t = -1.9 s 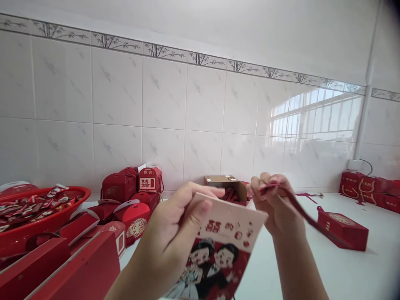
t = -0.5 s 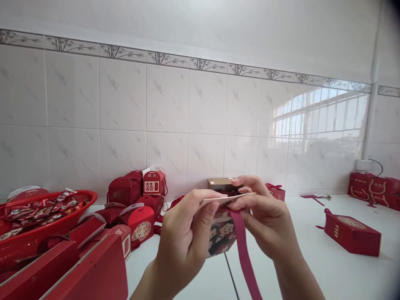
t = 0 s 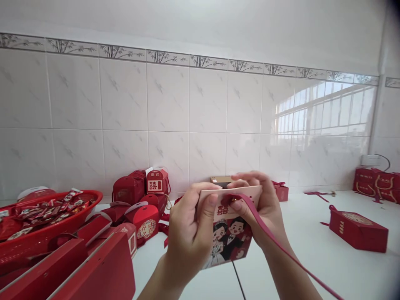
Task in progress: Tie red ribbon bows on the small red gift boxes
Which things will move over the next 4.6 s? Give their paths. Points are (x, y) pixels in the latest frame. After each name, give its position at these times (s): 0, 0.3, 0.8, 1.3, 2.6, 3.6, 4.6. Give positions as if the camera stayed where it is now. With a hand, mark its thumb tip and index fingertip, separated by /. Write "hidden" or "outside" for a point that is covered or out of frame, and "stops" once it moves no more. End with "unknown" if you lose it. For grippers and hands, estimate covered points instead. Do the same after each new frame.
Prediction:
gift bag with cartoon wedding couple: (227, 232) (229, 221) (232, 220) (235, 261) (222, 232) (228, 206) (220, 241)
red handle strap: (278, 244) (272, 244) (267, 250) (221, 195) (227, 210) (252, 267) (242, 212)
left hand: (214, 197)/(221, 192) (216, 204)/(226, 198) (217, 208)/(231, 203) (195, 183)/(192, 168) (210, 208)/(219, 204) (227, 249)/(239, 228) (219, 214)/(225, 224)
right hand: (232, 199)/(245, 182) (243, 202)/(240, 203) (247, 199)/(243, 203) (213, 218)/(217, 211) (220, 220)/(223, 218) (240, 235)/(253, 260) (224, 223)/(231, 221)

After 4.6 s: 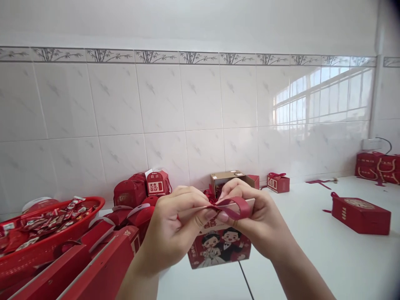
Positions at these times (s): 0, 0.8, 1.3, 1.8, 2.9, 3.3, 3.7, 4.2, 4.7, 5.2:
gift bag with cartoon wedding couple: (219, 238) (270, 203) (276, 194) stops
red handle strap: (235, 208) (277, 181) hidden hidden hidden hidden hidden hidden hidden hidden
red floral gift bag with Chinese characters: hidden (160, 245) (207, 231) (203, 223) hidden hidden (170, 215) (178, 218) (225, 251) (221, 255)
red handle strap: hidden hidden hidden hidden hidden hidden (240, 177) (207, 243) (216, 264) (212, 280)
left hand: (212, 211)/(218, 220) (172, 215)/(159, 207) (196, 201)/(183, 172) (204, 181)/(201, 189) unknown
right hand: (217, 220)/(225, 218) (268, 181)/(273, 180) (215, 192)/(217, 173) (216, 187)/(218, 186) (233, 201)/(234, 196) (242, 197)/(243, 196) (241, 179)/(241, 177) (250, 209)/(241, 215) (258, 234)/(244, 245) (248, 219)/(236, 233)

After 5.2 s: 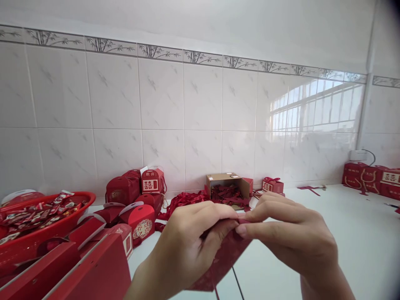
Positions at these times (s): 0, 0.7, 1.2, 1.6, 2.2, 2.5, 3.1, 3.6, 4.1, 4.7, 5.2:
red floral gift bag with Chinese characters: (222, 257) (221, 237) (220, 224) (219, 227) (219, 230) (226, 216) (226, 210) (223, 209) (225, 206) (220, 229) (210, 224)
red handle strap: (212, 282) (209, 258) (197, 197) (191, 183) (195, 205) (199, 217) (210, 251) (213, 258) (210, 243) (214, 223) (207, 193)
left hand: (229, 224)/(245, 222) (212, 200)/(220, 197) (206, 195)/(209, 172) (188, 177)/(182, 168) (205, 198)/(209, 193) (215, 207)/(221, 207) (221, 236)/(233, 236) (225, 243)/(225, 200) (218, 237)/(225, 207) (211, 218)/(218, 200) (210, 197)/(204, 189)
right hand: (248, 222)/(237, 235) (238, 205)/(235, 210) (234, 187)/(243, 188) (223, 196)/(233, 195) (224, 216)/(236, 215) (229, 226)/(240, 231) (233, 225)/(244, 230) (243, 229)/(247, 252) (242, 225)/(253, 241) (235, 214)/(227, 206) (216, 195)/(215, 194)

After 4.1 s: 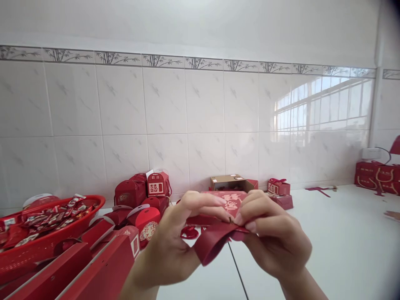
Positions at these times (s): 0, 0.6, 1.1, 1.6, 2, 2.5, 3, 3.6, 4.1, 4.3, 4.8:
red floral gift bag with Chinese characters: (226, 208) (221, 230) (214, 226) (255, 210) (276, 202) stops
red handle strap: (210, 243) (214, 224) (210, 195) hidden hidden hidden hidden hidden hidden hidden hidden
small red gift box with round gold emblem: (146, 225) (146, 225) (146, 225) (145, 217) (179, 237) (203, 246) (196, 241) (201, 274) outside outside outside
red ribbon: hidden hidden hidden hidden hidden (229, 246) (215, 247) (224, 276) outside outside outside
red ribbon: hidden hidden hidden hidden hidden (247, 270) outside stops
left hand: (218, 238)/(223, 208) (212, 219)/(217, 202) (213, 199)/(207, 192) (154, 217)/(148, 209) (174, 225)/(178, 218) (194, 225)/(197, 226) (196, 229)/(197, 227) (199, 258)/(213, 252) (211, 260)/(218, 257) (213, 265)/(219, 259) (213, 266)/(218, 270)
right hand: (241, 226)/(250, 242) (235, 215)/(226, 208) (218, 197)/(218, 196) unknown

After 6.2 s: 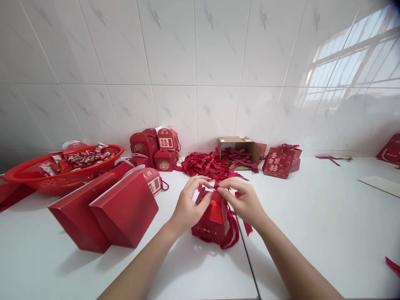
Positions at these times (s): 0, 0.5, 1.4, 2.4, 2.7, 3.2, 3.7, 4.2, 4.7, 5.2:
small red gift box with round gold emblem: (211, 220) (209, 219) (213, 225) (222, 233) stops
red ribbon: (233, 225) (226, 234) (229, 245) (239, 225) (232, 210) (228, 205) (229, 205) (235, 210) (223, 186) (226, 191)
left hand: (208, 196)/(211, 190) (198, 206)/(203, 184) unknown
right hand: (222, 188)/(219, 192) (212, 189)/(208, 191) (199, 195)/(196, 199) (243, 216)/(241, 215) (258, 223)/(251, 221) (251, 192)/(243, 201) (281, 192)/(279, 192) (248, 166)/(243, 164) (239, 176)/(227, 178) (244, 181)/(230, 182)

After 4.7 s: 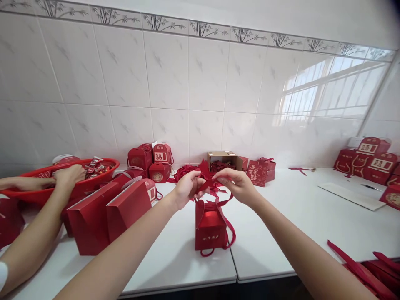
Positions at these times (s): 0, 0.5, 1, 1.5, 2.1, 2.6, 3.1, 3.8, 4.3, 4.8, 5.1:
small red gift box with round gold emblem: (211, 227) (211, 227) (211, 227) (211, 226) (212, 232) (212, 250) (212, 244) (214, 250) (264, 186) stops
red ribbon: (209, 185) (211, 187) (209, 209) (209, 212) (211, 216) (213, 220) (209, 223) (213, 232) (267, 178) stops
red ribbon: (231, 232) (231, 232) (231, 232) (231, 232) (231, 232) (231, 232) (231, 232) (231, 232) (231, 232) (221, 229) (224, 232)
plain red wedge-shaped gift box: (129, 213) (129, 213) (129, 213) (129, 213) (129, 213) (129, 213) (129, 213) (129, 213) (133, 209) (154, 216) (192, 200)
left hand: (203, 171)/(208, 186) (207, 176)/(210, 188) (163, 228)/(156, 239) (207, 212)/(195, 211) (200, 226)/(196, 232) (204, 225)/(215, 229) (198, 220)/(199, 224) (181, 219)/(179, 195) (152, 205)/(141, 190) (145, 210)/(130, 199) (182, 194)/(177, 184)
right hand: (219, 177)/(212, 179) (223, 182)/(214, 183) (258, 202)/(260, 201) (215, 208)/(215, 200) (229, 211)/(235, 221) (215, 228)/(216, 231) (228, 227)/(230, 228) (227, 261)/(217, 211) (234, 212)/(234, 209) (211, 196)/(212, 201) (228, 186)/(229, 191)

